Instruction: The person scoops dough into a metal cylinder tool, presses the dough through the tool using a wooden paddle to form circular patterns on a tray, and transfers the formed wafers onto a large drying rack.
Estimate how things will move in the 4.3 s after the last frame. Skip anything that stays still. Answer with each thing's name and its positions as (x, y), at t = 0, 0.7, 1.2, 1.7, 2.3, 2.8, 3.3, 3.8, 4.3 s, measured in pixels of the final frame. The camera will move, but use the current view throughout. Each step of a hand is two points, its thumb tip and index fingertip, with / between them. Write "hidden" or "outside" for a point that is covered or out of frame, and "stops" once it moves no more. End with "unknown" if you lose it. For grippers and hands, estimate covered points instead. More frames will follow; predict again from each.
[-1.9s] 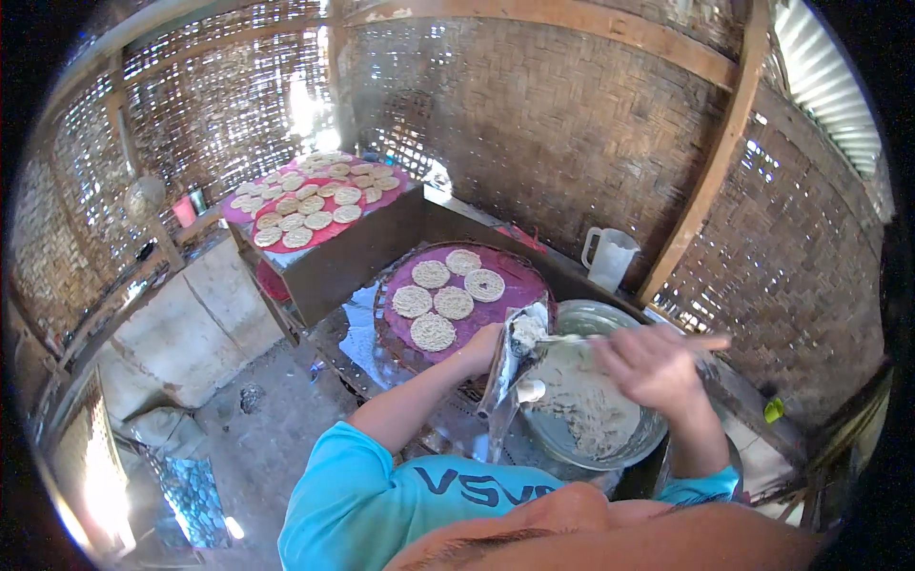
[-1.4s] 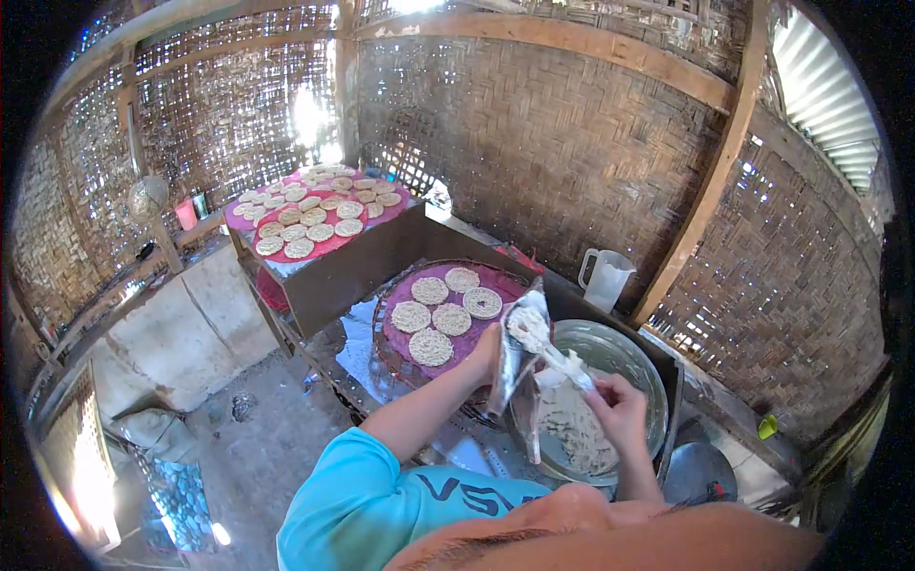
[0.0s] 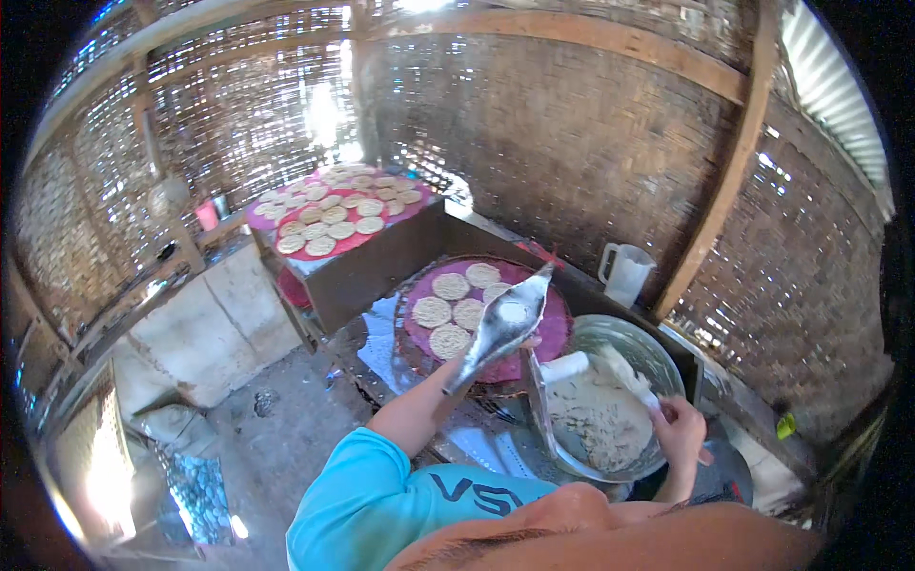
metal dough press cylinder with winged handles: (508, 320) (493, 352) (490, 327) (497, 256) (521, 281) (517, 284) (505, 262) (369, 308) (349, 313)
wooden press paddle with white plunger: (545, 380) (581, 350) (506, 308) (539, 256) (539, 267) (534, 278) (527, 251) (349, 301) (327, 306)
left hand: (519, 306)/(538, 304) (500, 380)/(514, 350) (491, 354)/(506, 332) (471, 254)/(504, 217) (480, 208)/(499, 220) (477, 215)/(493, 229) (508, 261)/(511, 253) (360, 288)/(370, 291) (348, 289)/(360, 290)
right hand: (650, 413)/(659, 405) (597, 360)/(584, 326) (484, 374)/(507, 319) (548, 305)/(534, 311) (559, 279)/(549, 308) (551, 289)/(547, 315) (542, 266)/(530, 276) (530, 307)/(538, 308) (537, 303)/(544, 307)

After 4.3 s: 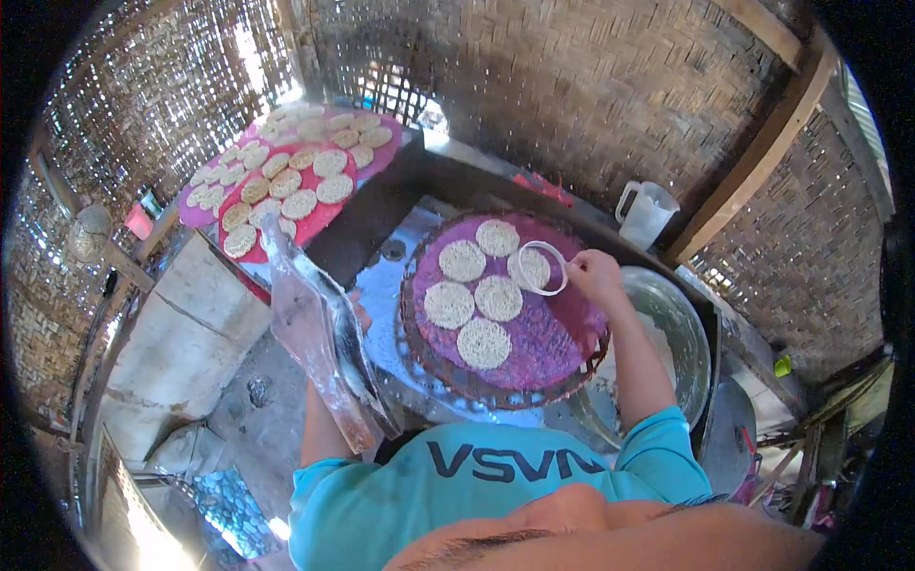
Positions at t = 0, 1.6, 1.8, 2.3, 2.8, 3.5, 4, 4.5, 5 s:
metal dough press cylinder with winged handles: (340, 328) (424, 328) (499, 308) (573, 325) (539, 323) (541, 333) (575, 301) (423, 315) (366, 326)
wooden press paddle with white plunger: (309, 328) (440, 319) (542, 302) (605, 317) (562, 312) (561, 331) (597, 306) (404, 303) (342, 318)
white ring mold: (542, 268) (533, 342) (534, 342) (534, 343) (534, 343) (534, 343) (534, 343) (531, 339) (563, 296)
left hand: (329, 298)/(345, 293) (446, 320)/(440, 287) (511, 317)/(507, 270) (502, 194)/(553, 210) (468, 196)/(511, 210) (470, 216)/(510, 230) (514, 212)/(559, 231) (444, 294)/(431, 285) (361, 294)/(375, 299)
right hand: (569, 270)/(574, 271) (560, 344)/(546, 338) (573, 361)/(523, 372) (634, 331)/(602, 359) (593, 331)/(579, 358) (590, 352)/(587, 374) (630, 345)/(620, 337) (557, 335)/(566, 337) (589, 302)/(593, 305)

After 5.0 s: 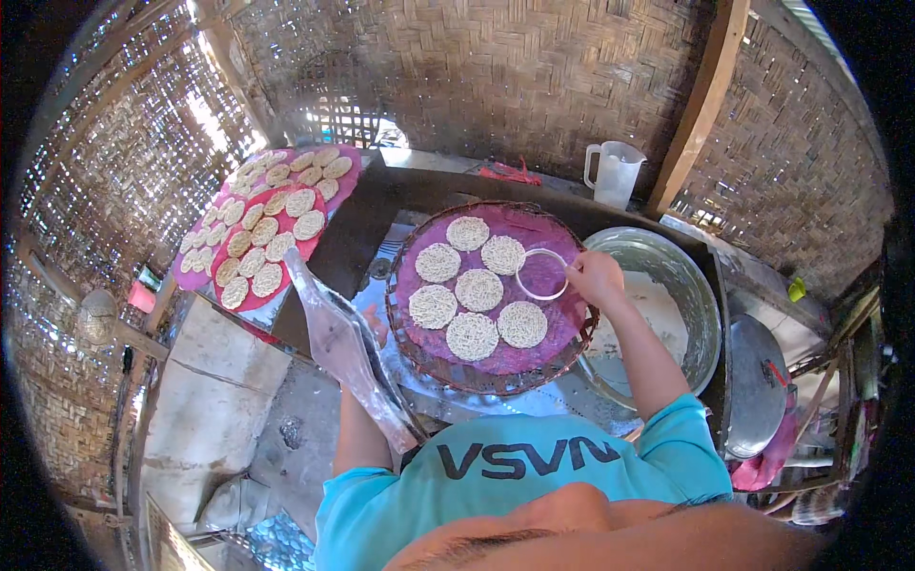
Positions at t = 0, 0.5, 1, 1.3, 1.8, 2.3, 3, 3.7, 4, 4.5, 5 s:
metal dough press cylinder with winged handles: (360, 345) (374, 348) (486, 186) (578, 335) (555, 337) (506, 334) (489, 324) (574, 322) (590, 341) (576, 336) (605, 331)
wooden press paddle with white plunger: (337, 343) (351, 345) (599, 167) (671, 346) (674, 313) (602, 351) (583, 356) (590, 368) (584, 372) stops
wooden dough spatula: (579, 421) (579, 421) (579, 421) (579, 421) (579, 421) (667, 378) (694, 356) (722, 337) (722, 339) (722, 381) (764, 383)
left hand: (349, 317)/(363, 319) (360, 329)/(370, 319) (579, 257)/(566, 241) (564, 351)/(563, 326) (579, 347)/(585, 296) (556, 353)/(534, 321) (535, 353)/(513, 331) (591, 326)/(588, 293) (608, 336)/(607, 304) (596, 329)/(596, 299) (621, 328)/(615, 301)
right hand: (570, 274)/(576, 275) (562, 278)/(573, 276) (538, 278)/(575, 183) (653, 368)/(670, 318) (710, 352)/(739, 321) (675, 377)/(673, 377) (683, 367)/(680, 365) (727, 350)/(708, 353) (720, 336)/(712, 310) (670, 362)/(664, 352) (713, 356)/(716, 345)

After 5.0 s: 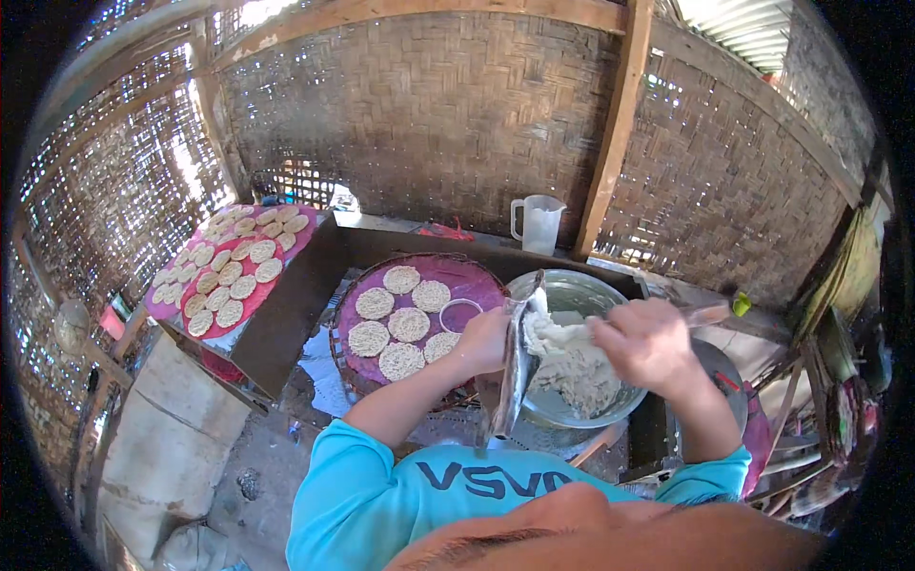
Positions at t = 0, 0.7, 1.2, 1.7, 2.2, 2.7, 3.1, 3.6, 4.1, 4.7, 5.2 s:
metal dough press cylinder with winged handles: (518, 347) (489, 322) (517, 343) (503, 333) (473, 299) (493, 303) (494, 302) (456, 280) (447, 305) (449, 345) (447, 340)
wooden press paddle with white plunger: (497, 387) (498, 379) (503, 381) (506, 382) (494, 365) (523, 360) (519, 368) (501, 339) (531, 355) (517, 328) (530, 323)
wooden dough spatula: (629, 327) (588, 327) (608, 322) (612, 309) (636, 294) (571, 340) (564, 344) (594, 349) hidden hidden hidden
left hand: (531, 341)/(525, 320) (504, 319)/(514, 311) (523, 341)/(520, 315) (508, 334)/(509, 315) (481, 293)/(494, 286) (486, 275)/(508, 277) (496, 284)/(511, 280) (473, 275)/(478, 261) (457, 274)/(472, 257) (470, 371)/(475, 343) (471, 368)/(462, 333)
right hand: (607, 340)/(604, 328) (620, 339)/(627, 328) (567, 334)/(579, 328) (612, 320)/(611, 309) (643, 307)/(649, 292) (578, 356)/(586, 348) (571, 350)/(578, 347) (597, 363)/(603, 354) (584, 342)/(511, 357) (546, 312)/(503, 324) (526, 337)/(537, 287)

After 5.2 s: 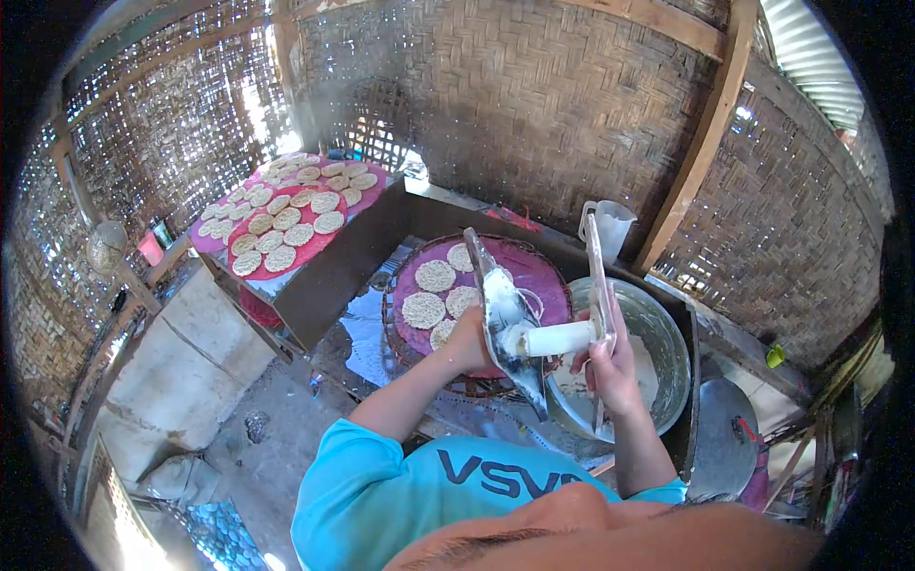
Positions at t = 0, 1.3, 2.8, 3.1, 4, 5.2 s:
metal dough press cylinder with winged handles: (508, 328) (349, 367) (511, 329) (490, 321) (491, 316) (374, 335)
wooden press paddle with white plunger: (596, 328) (313, 362) (548, 305) (523, 303) (512, 312) (344, 318)
white ring mold: (523, 305) (523, 305) (523, 305) (523, 305) (523, 305) (494, 355)
round woven tray with purple mesh: (478, 311) (480, 322) (473, 334) stops
left hand: (526, 361)/(524, 323) (342, 369)/(354, 334) (453, 228)/(489, 230) (430, 220)/(463, 223) (430, 226)/(460, 237) (389, 317)/(391, 301)
right hand: (592, 342)/(608, 294) (561, 354)/(555, 355) (580, 315)/(555, 359) (552, 321)/(535, 349) (538, 338)/(538, 346) (512, 339)/(523, 342)

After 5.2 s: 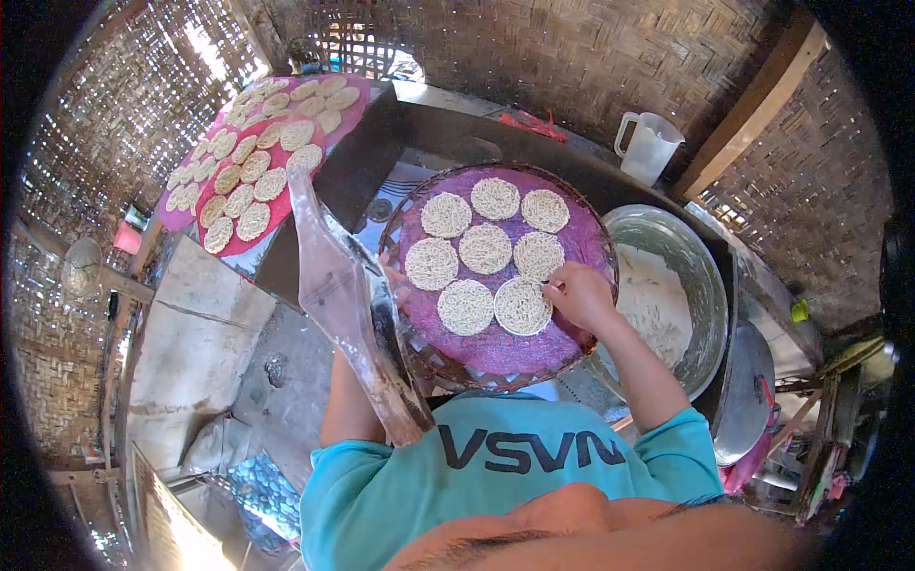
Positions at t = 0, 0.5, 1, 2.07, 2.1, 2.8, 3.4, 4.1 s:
metal dough press cylinder with winged handles: (377, 307) (384, 305) (410, 307) (604, 289) (604, 292) (598, 285) (617, 208) (646, 356)
wooden press paddle with white plunger: (337, 293) (344, 291) (372, 286) (631, 276) (630, 279) (616, 272) (639, 196) (751, 399)
white ring mold: (523, 305) (533, 296) (575, 296) (576, 296) (576, 296) (576, 296) (576, 296) hidden
left hand: (393, 284)/(393, 258) (399, 286)/(398, 259) (421, 282)/(418, 255) (523, 161)/(568, 167) (523, 164)/(566, 171) (518, 162)/(552, 175) (593, 244)/(618, 174) (601, 367)/(610, 344)
right hand: (546, 291)/(558, 293) (563, 281)/(571, 283) (602, 291)/(609, 295) (658, 293)/(640, 324) (657, 295)/(640, 325) (647, 296)/(650, 323) (660, 248)/(636, 269) (712, 411)/(751, 374)

